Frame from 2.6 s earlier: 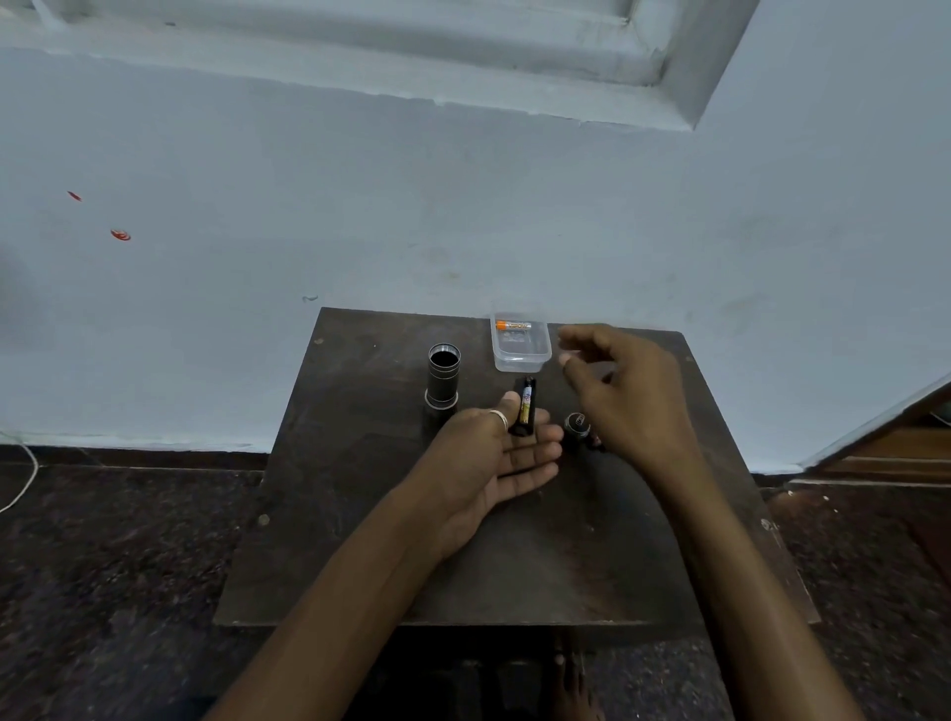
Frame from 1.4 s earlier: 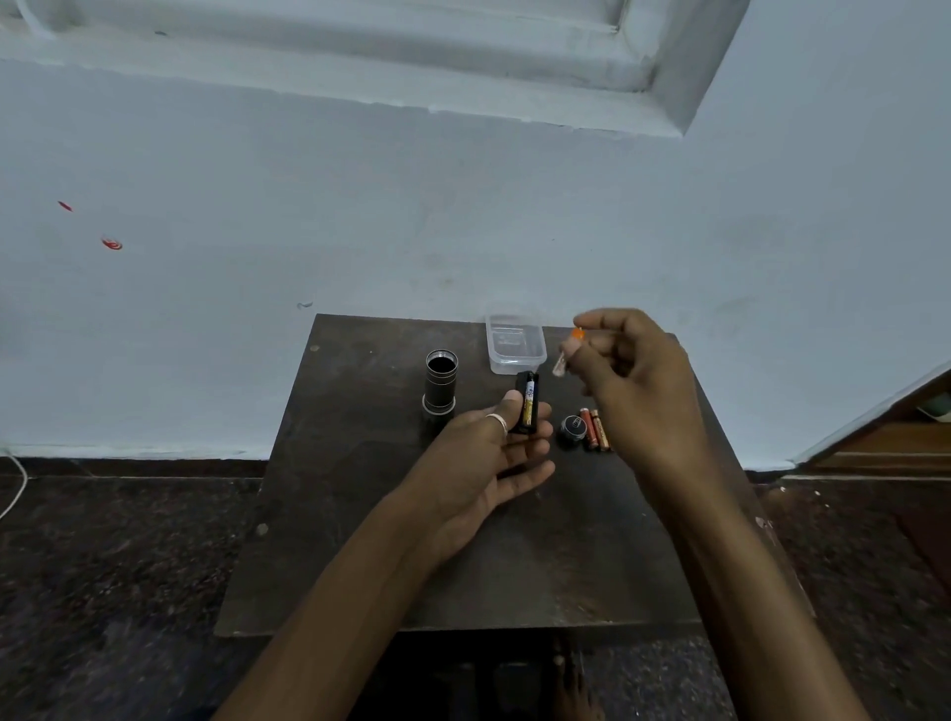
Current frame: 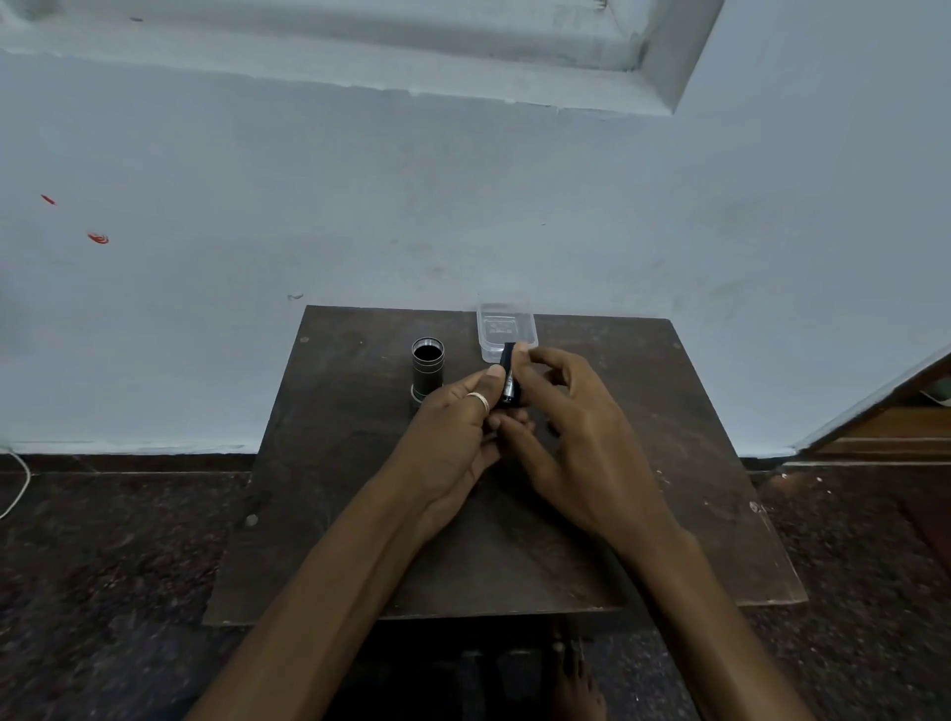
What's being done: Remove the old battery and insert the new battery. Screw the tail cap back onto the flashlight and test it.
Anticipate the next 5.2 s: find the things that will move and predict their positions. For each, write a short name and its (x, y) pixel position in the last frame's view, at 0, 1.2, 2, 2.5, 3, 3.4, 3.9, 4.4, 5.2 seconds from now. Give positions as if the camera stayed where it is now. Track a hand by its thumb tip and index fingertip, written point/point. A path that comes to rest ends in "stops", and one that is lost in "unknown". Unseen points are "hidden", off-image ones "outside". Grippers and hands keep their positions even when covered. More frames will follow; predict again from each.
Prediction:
grey metal flashlight body: (426, 372) hidden (468, 359) (479, 374) (481, 374) (478, 375) (478, 375) (477, 378) (480, 392)
black cylindrical battery holder: (510, 375) (556, 353) (583, 349) (542, 357) hidden hidden hidden hidden hidden
flashlight tail cap: (563, 417) (563, 417) (563, 417) (563, 417) (563, 417) (563, 417) (567, 361) (550, 359) (529, 390)
left hand: (503, 370)/(540, 371) (470, 358)/(435, 325) (470, 378)/(470, 339) (485, 394)/(485, 346) (485, 395)/(485, 348) (483, 392)/(481, 347) (482, 395)/(482, 348) (477, 401)/(477, 355) (474, 411)/(485, 370)
right hand: (503, 417)/(512, 347) (547, 371)/(567, 328) (593, 345)/(592, 340) (567, 345)/(569, 348) (587, 332)/(570, 353) (550, 427)/(566, 392) (558, 373)/(564, 343) (548, 373)/(552, 342) (521, 399)/(529, 370)

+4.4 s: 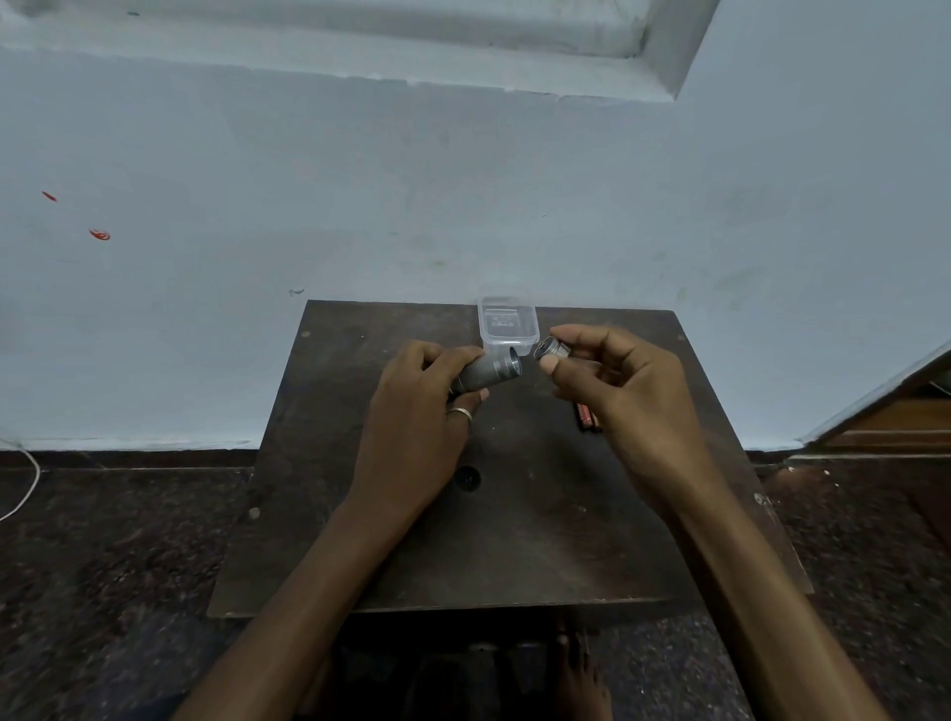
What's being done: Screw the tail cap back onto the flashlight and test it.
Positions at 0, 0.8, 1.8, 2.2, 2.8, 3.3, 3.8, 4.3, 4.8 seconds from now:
grey metal flashlight body: (478, 372) (482, 385) stops
flashlight tail cap: (551, 351) (530, 383) (536, 393) (543, 392) (536, 386) (544, 392) (527, 384) stops
left hand: (478, 395)/(478, 348) (476, 404)/(487, 363) (473, 404)/(492, 359) (482, 405)/(498, 359) (477, 401)/(491, 359) (482, 405)/(499, 359) (469, 398)/(483, 357) stops
right hand: (550, 366)/(553, 335) (523, 392)/(531, 363) (536, 364)/(536, 420) (548, 347)/(547, 436) (529, 397)/(528, 387) (546, 353)/(541, 436) (537, 419)/(533, 378) (552, 351)/(542, 414) (535, 378)/(536, 415)

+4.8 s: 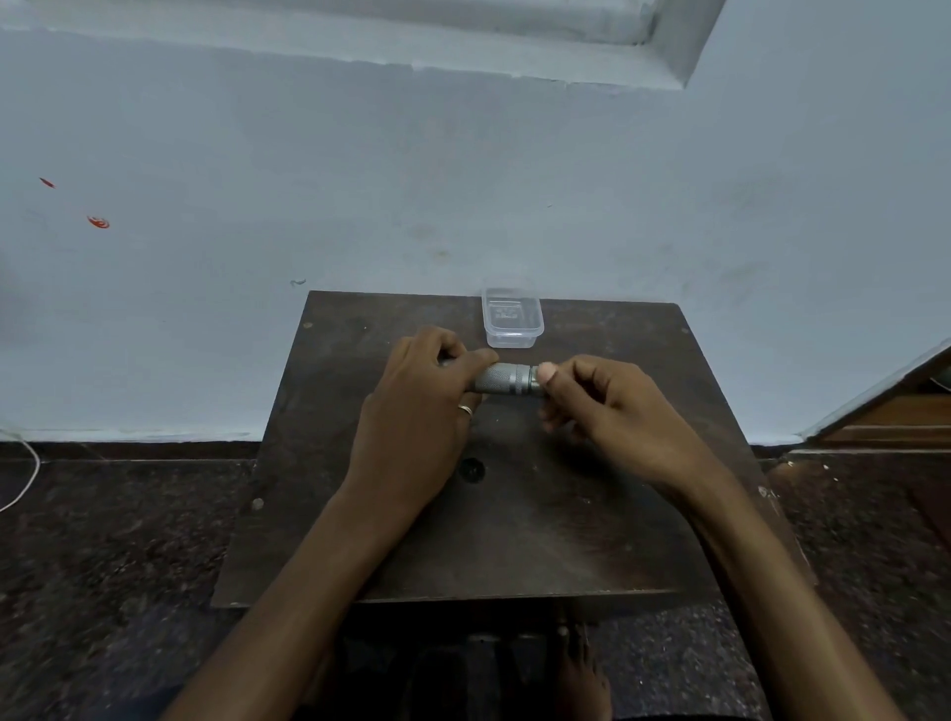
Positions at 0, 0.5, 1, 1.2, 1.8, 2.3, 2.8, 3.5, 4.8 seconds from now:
grey metal flashlight body: (490, 378) (491, 378) (491, 375) (493, 378) (491, 377) (495, 378) (490, 374) (486, 373) (499, 359)
flashlight tail cap: (538, 379) (540, 378) (540, 377) (539, 379) (540, 376) (543, 381) (539, 371) (533, 370) (555, 343)
left hand: (477, 391)/(491, 347) (481, 392)/(495, 348) (479, 390)/(494, 345) (483, 392)/(497, 349) (483, 394)/(495, 348) (483, 394)/(498, 348) (481, 389)/(493, 346) (477, 389)/(486, 346) (503, 387)/(477, 336)
right hand: (541, 369)/(541, 406) (535, 389)/(535, 385) (538, 402)/(535, 372) (538, 368)/(544, 410) (534, 392)/(532, 380) (550, 338)/(545, 411) (536, 374)/(538, 390) (529, 390)/(527, 363) (550, 338)/(536, 340)

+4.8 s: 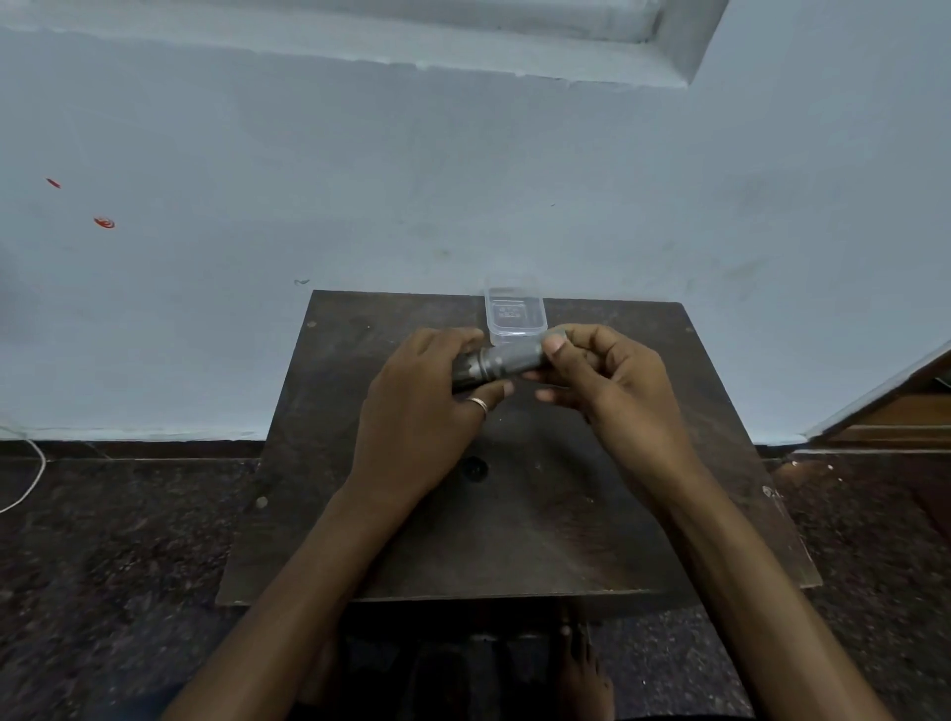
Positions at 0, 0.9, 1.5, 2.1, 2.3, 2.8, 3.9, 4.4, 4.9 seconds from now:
grey metal flashlight body: (502, 358) (536, 348) (562, 331) (599, 330) (597, 327) (575, 331) (589, 325) (564, 311) (576, 304)
flashlight tail cap: (559, 342) (592, 335) (622, 316) (662, 317) (659, 314) (636, 316) (648, 303) (615, 323) (629, 326)
left hand: (507, 387)/(481, 335) (472, 298)/(468, 300) (303, 266)/(400, 280) (303, 261)/(399, 269) (304, 261)/(402, 267) (294, 258)/(408, 264) (308, 256)/(409, 269) (305, 263)/(400, 278) (308, 270)/(404, 284)
right hand: (554, 338)/(539, 339) (562, 322)/(595, 327) (592, 309)/(619, 302) (628, 309)/(655, 316) (627, 301)/(647, 302) (607, 308)/(620, 307) (616, 306)/(637, 290) (568, 320)/(620, 304) (585, 317)/(634, 303)

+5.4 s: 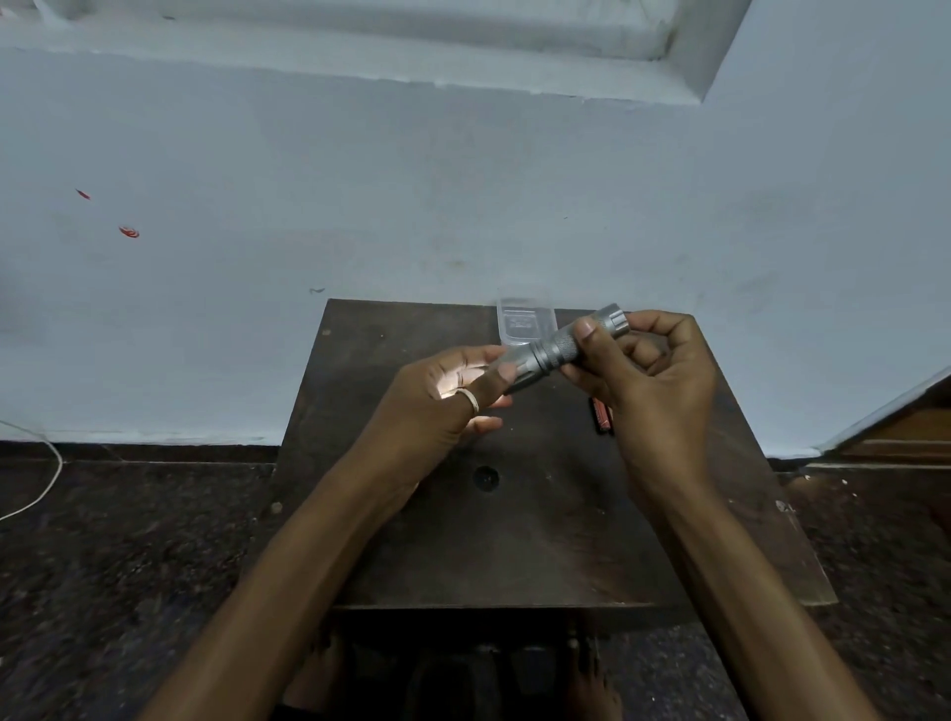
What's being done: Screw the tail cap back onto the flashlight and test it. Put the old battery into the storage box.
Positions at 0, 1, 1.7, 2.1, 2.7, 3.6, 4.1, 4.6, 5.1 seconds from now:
grey metal flashlight body: (553, 351) (494, 342) (351, 274) stops
flashlight tail cap: (612, 320) (509, 312) (345, 246) stops
red battery: (602, 415) (602, 415) (602, 415) (602, 415) (601, 416) (536, 312) (536, 333) stops
pair of copper-coloured batteries: (617, 412) (617, 412) (617, 412) (617, 412) (616, 404) (601, 404) (533, 291) (532, 321) (543, 325)
left hand: (511, 366)/(511, 352) (469, 394)/(474, 348) (344, 319)/(350, 294) (378, 361)/(349, 336) (582, 411)/(609, 396) (510, 315)/(509, 303) (516, 318)/(491, 274) (512, 320)/(510, 334) (508, 315)/(491, 325)
right hand: (587, 323)/(624, 320) (465, 373)/(474, 356) (344, 300)/(355, 298) (456, 341)/(461, 343) (623, 411)/(621, 409) (614, 404)/(613, 409) (544, 283)/(529, 287) (545, 312)/(531, 298) (552, 302)/(537, 290)

